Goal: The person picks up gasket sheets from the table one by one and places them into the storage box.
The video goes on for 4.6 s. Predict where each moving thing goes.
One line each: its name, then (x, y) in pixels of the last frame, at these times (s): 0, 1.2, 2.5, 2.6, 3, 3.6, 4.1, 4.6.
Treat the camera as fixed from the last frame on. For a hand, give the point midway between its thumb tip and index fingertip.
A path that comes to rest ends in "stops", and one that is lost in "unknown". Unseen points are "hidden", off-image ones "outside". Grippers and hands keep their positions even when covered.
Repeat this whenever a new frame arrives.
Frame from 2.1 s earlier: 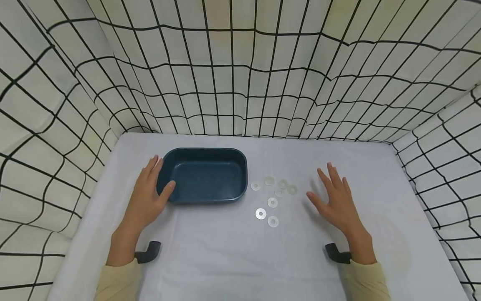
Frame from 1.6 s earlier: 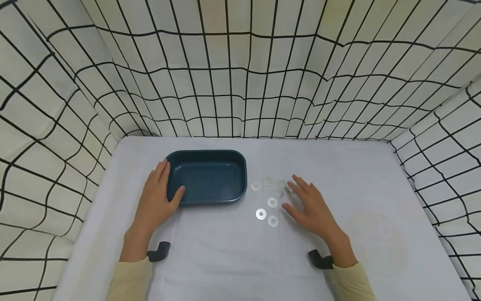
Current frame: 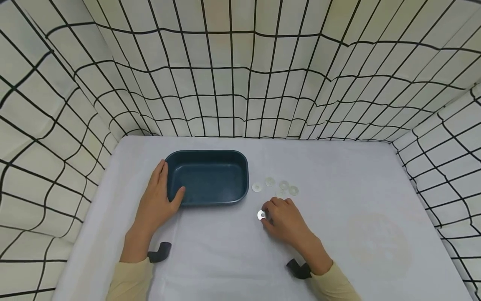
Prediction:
metal washer gasket: (262, 215) (262, 215) (253, 189) (250, 187) (241, 180) (230, 174) (225, 170) (217, 173)
right hand: (255, 215) (256, 215) (243, 191) (240, 189) (233, 182) (222, 174) (217, 171) (209, 168)

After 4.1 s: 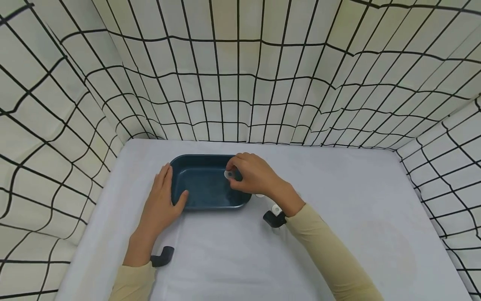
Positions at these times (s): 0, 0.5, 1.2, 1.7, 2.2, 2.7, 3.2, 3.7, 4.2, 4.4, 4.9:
metal washer gasket: (228, 175) (221, 177) (222, 185) stops
right hand: (221, 176) (213, 172) (236, 181) (251, 194) (258, 205) (264, 220) (268, 229) stops

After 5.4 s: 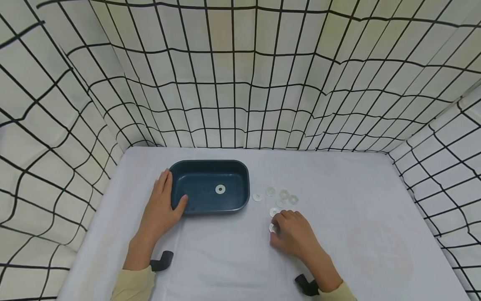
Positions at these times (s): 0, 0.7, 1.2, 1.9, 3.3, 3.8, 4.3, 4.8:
metal washer gasket: (273, 227) (270, 219) (264, 210) (256, 200) (227, 181) (230, 191) stops
right hand: (265, 227) (261, 218) (255, 210) (247, 201) (220, 181) (224, 181) (236, 186) (249, 194)

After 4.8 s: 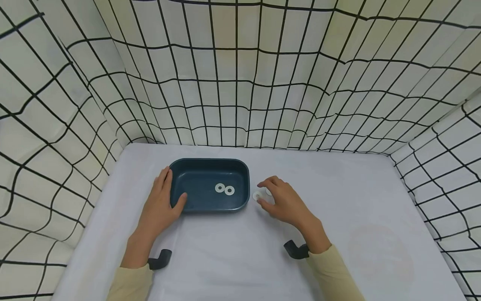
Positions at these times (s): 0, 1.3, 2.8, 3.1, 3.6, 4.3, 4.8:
right hand: (249, 194) (266, 213) (269, 220) (266, 219) (264, 218) (259, 213) (257, 209)

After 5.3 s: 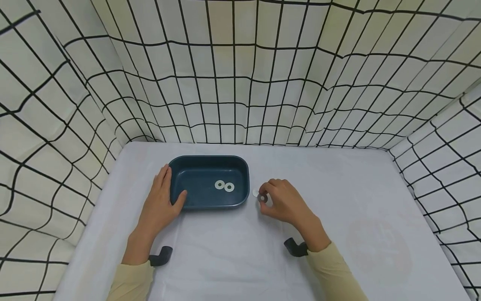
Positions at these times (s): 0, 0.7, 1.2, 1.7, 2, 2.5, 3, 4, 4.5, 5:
metal washer gasket: (262, 198) (251, 191) (235, 184) (232, 182) (233, 178) (230, 175) (225, 174) stops
right hand: (254, 198) (243, 191) (227, 184) (225, 182) (226, 179) (222, 177) (216, 170) (245, 183) (266, 192) (271, 197)

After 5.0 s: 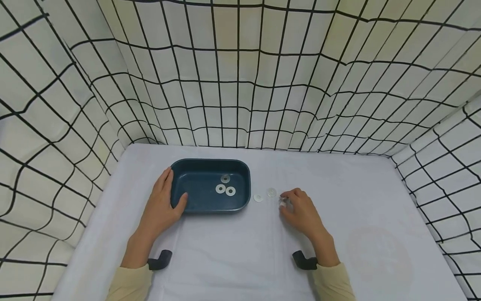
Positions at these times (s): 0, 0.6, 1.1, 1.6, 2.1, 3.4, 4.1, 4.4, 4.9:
metal washer gasket: (283, 204) (283, 204) (283, 206) (282, 207) (281, 210) (269, 201) (264, 195) (260, 191) (246, 183)
right hand: (272, 201) (272, 204) (274, 207) (277, 210) (278, 211) (259, 201) (254, 194) (250, 191) (237, 184)

